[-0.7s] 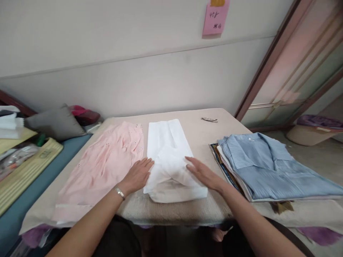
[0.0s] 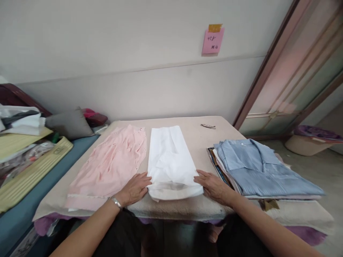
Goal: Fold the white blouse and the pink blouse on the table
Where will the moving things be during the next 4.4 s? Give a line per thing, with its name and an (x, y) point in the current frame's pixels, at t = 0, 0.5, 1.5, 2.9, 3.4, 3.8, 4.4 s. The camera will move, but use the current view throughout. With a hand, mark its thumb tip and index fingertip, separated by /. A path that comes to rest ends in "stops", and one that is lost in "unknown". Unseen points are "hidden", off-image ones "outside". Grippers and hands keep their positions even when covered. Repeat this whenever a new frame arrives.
left hand: (145, 188)/(153, 185) (144, 162)/(145, 165) (153, 164)/(150, 165) (153, 143)/(153, 141) (156, 143)/(157, 143) (164, 152)/(160, 145) (164, 178)/(163, 167)
right hand: (207, 187)/(194, 184) (195, 161)/(194, 166) (184, 169)/(187, 174) (186, 142)/(186, 143) (179, 140)/(181, 141) (172, 151)/(179, 144) (171, 179)/(172, 167)

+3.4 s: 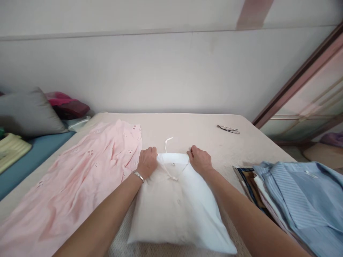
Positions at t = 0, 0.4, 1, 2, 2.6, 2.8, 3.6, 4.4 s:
white collared blouse: (177, 200) (175, 200) (175, 200) (178, 212) (210, 246) (290, 204) (302, 204) (263, 178)
left hand: (155, 153)/(156, 153) (167, 171)/(161, 157) (168, 232)/(167, 205) (144, 211)/(139, 214) outside/(188, 197) outside/(298, 169) outside/(319, 174) outside
right hand: (190, 150)/(192, 151) (181, 170)/(190, 157) (183, 237)/(182, 205) (220, 225)/(228, 233) (319, 247)/outside outside outside outside

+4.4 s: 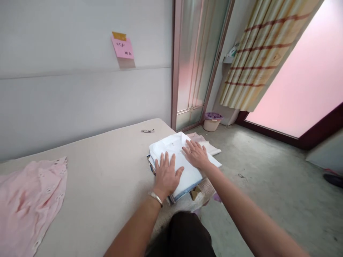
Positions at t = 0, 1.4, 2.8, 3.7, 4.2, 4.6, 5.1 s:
pink eyelet blouse: (29, 203) (29, 203) (29, 203) (29, 203) (29, 203) (29, 203) outside
right hand: (183, 149)/(186, 141) (116, 209)/(123, 213) stops

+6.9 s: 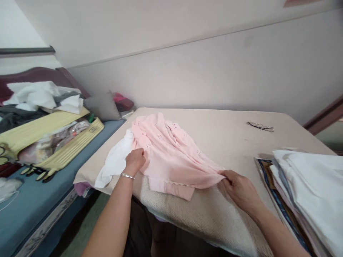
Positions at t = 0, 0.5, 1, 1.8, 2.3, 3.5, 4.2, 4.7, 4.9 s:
pink eyelet blouse: (169, 156) (174, 155) (174, 154) (175, 155) (175, 155) outside (220, 57) (196, 145) (194, 149)
left hand: (142, 156)/(145, 156) (153, 173)/(154, 168) (140, 161)/(144, 160) (141, 158)/(145, 157) (150, 154)/(153, 152) (66, 208)/(82, 198) (109, 52)/(117, 58) (151, 156)/(152, 156) (158, 163)/(155, 163)
right hand: (224, 178)/(217, 176) (233, 176)/(226, 173) (232, 177)/(225, 174) (233, 180)/(224, 175) (230, 179)/(220, 175) unknown

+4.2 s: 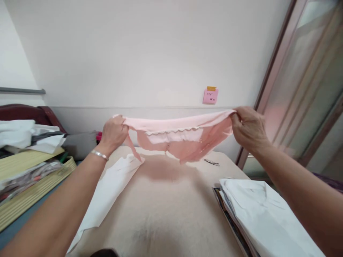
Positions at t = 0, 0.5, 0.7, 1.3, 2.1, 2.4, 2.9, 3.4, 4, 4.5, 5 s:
pink eyelet blouse: (177, 136) (172, 180) (171, 184) (172, 195) (172, 197) (172, 199) (171, 200) (169, 199) (169, 184) (171, 185) (173, 189)
left hand: (125, 124)/(127, 125) (135, 195)/(136, 196) (142, 203)/(137, 204) (135, 224)/(143, 210) (149, 253)/(154, 251) (135, 203)/(130, 208) (124, 205)/(120, 202) (126, 197)/(125, 196) (149, 209)/(153, 202) (152, 215)/(154, 212) (151, 210)/(155, 200)
right hand: (233, 114)/(228, 119) (214, 200)/(214, 206) (212, 207)/(213, 215) (217, 227)/(210, 224) (205, 253)/(194, 250) (195, 230)/(187, 224) (180, 232)/(178, 213) (167, 204)/(168, 203) (144, 164)/(147, 168) (156, 167)/(157, 169) (165, 167)/(167, 171)

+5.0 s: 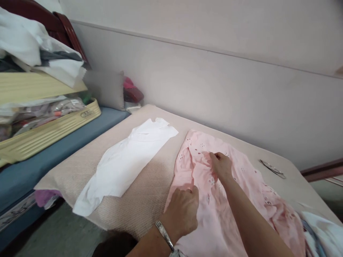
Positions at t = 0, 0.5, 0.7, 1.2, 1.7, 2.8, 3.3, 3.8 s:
pink eyelet blouse: (228, 196) (230, 196) (227, 188) (227, 190) (223, 190) (232, 210) (225, 209) (225, 207)
left hand: (190, 212)/(196, 198) (185, 215)/(190, 206) (188, 211)/(190, 208) (201, 228)/(206, 222) (203, 228)/(205, 224) (176, 208)/(181, 210) (177, 218)/(182, 220) (191, 225)/(197, 226)
right hand: (212, 154)/(212, 159) (199, 146)/(201, 151) (192, 138)/(193, 141) (207, 133)/(205, 134) (205, 140)/(204, 141) (263, 167)/(268, 171) (268, 186)/(269, 187) (234, 179)/(239, 180)

